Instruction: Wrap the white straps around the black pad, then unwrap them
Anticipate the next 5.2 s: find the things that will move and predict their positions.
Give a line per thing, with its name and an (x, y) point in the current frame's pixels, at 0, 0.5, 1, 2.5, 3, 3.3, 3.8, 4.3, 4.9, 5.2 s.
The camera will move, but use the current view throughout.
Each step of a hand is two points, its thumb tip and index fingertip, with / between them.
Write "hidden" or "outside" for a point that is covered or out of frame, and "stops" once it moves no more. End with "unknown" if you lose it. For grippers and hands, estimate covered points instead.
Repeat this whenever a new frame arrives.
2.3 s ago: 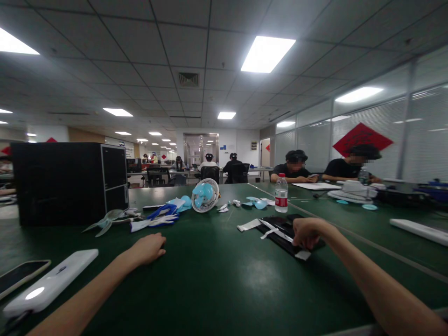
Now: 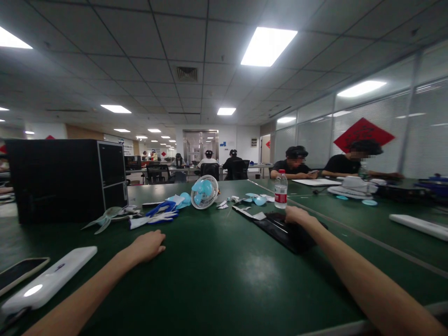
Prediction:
black pad: (287, 233) (288, 247) (230, 255) (200, 259) stops
white flat straps: (249, 213) (249, 213) (249, 213) (244, 213) (244, 212) (244, 212) (233, 200) (198, 216) (197, 233) (206, 259)
left hand: (164, 249)/(163, 245) (163, 248)/(163, 244) (169, 248)/(169, 243) (187, 255)/(185, 238) (186, 254)/(185, 238) (186, 255)/(185, 238) (186, 247)/(184, 232) (178, 216)/(178, 221) (185, 226)/(180, 236) (192, 253)/(187, 263)
right hand: (288, 222)/(286, 217) (292, 232)/(289, 226) (232, 239)/(230, 236) (254, 219)/(253, 219) unknown

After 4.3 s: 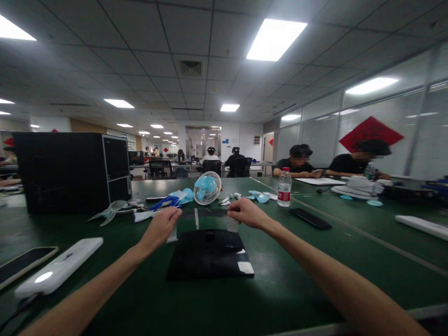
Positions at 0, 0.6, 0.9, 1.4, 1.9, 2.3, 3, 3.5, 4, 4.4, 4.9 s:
white flat straps: (203, 211) (203, 228) (210, 253) (209, 256) stops
left hand: (183, 211)/(183, 215) (190, 220)/(185, 230) (197, 247)/(191, 256) (195, 252)/(190, 258) (196, 257)/(207, 255) (196, 258)/(211, 260) (196, 258)/(208, 261) (195, 260)/(208, 261) (198, 262)/(207, 266) (191, 261)/(194, 263) (184, 262)/(188, 262)
right hand: (230, 213)/(231, 220) (234, 230)/(237, 230) (244, 247)/(244, 247) (243, 253)/(243, 253) (243, 256)/(243, 251) (225, 257)/(214, 261) (222, 280)/(211, 283) (222, 267)/(207, 269) (223, 266)/(214, 269) (231, 263)/(226, 266) (245, 259)/(245, 259)

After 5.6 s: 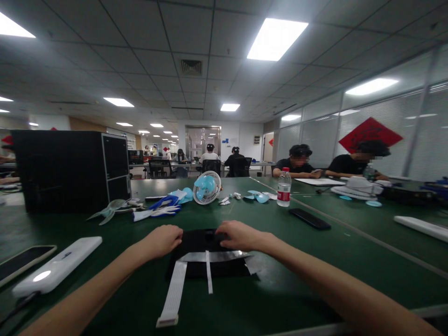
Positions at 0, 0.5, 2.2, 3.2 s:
black pad: (211, 252) (208, 253) (291, 230) (287, 229)
white flat straps: (208, 257) (208, 257) (275, 224) (276, 224)
left hand: (181, 241)/(180, 244) (168, 241)/(168, 241) (170, 242)/(171, 241) (169, 244)/(170, 241)
right hand: (222, 244)/(216, 237) (209, 236)/(207, 234) (289, 219)/(297, 220) (296, 243)/(300, 235)

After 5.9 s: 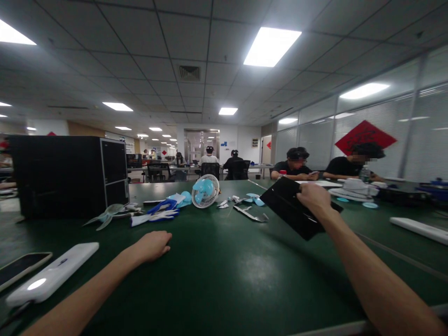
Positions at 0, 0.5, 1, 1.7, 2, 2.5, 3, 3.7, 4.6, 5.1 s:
black pad: (298, 208) (242, 243) (207, 260) stops
white flat straps: (251, 214) (251, 214) (251, 214) (244, 212) (245, 207) (247, 199) (211, 216) (197, 220) (199, 258) (202, 262)
left hand: (168, 249)/(169, 245) (168, 249)/(169, 246) (190, 249)/(189, 234) (189, 256)/(190, 237) (188, 256)/(190, 237) (189, 256)/(190, 238) (186, 226)/(182, 214) (184, 216)/(182, 224) (189, 254)/(174, 262) (190, 262)/(175, 269)
right hand: (300, 193)/(301, 192) (242, 225)/(241, 222) (205, 242)/(204, 239) (253, 219)/(254, 218) unknown

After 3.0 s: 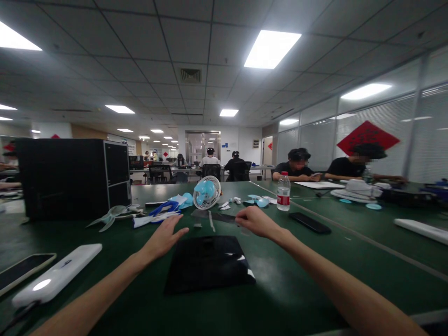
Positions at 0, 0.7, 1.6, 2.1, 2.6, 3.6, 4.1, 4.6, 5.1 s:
white flat straps: (214, 217) (201, 221) (203, 257) (206, 261) (205, 264) (197, 264) (198, 266) (202, 264) (204, 264)
left hand: (188, 228)/(184, 215) (186, 217)/(184, 225) (191, 255)/(177, 263) (193, 263)/(178, 271) (190, 266)/(181, 272) (190, 268)/(204, 270) (190, 269)/(204, 269) (191, 269)/(195, 271) (186, 268)/(189, 270)
right hand: (237, 219)/(241, 227) (230, 224)/(234, 227) (239, 252)/(242, 253) (240, 254)/(242, 255) (241, 258)/(240, 259) (220, 284)/(206, 288) (214, 281)/(205, 279) (223, 273)/(217, 273) (238, 261)/(239, 264)

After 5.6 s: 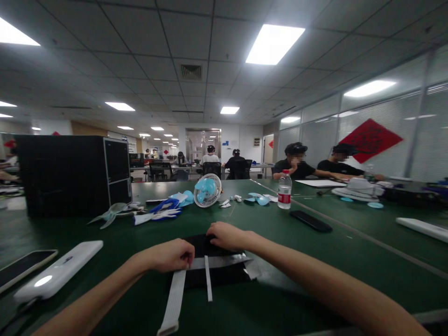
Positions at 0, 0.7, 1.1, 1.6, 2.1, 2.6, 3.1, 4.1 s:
black pad: (211, 259) (251, 230) (281, 227) (285, 228) stops
white flat straps: (207, 262) (237, 220) (268, 219) (272, 221) (273, 222) (273, 222) (271, 215) (246, 211)
left hand: (186, 266)/(190, 268) (176, 235)/(175, 237) (177, 239)/(175, 241) (176, 246)/(174, 246) stops
right hand: (212, 243)/(207, 238) (251, 213)/(251, 215) (282, 217)/(284, 216) (286, 216)/(289, 213) (283, 229)/(294, 233) (287, 238)/(291, 235) (285, 223)/(288, 223) (251, 207)/(254, 208)

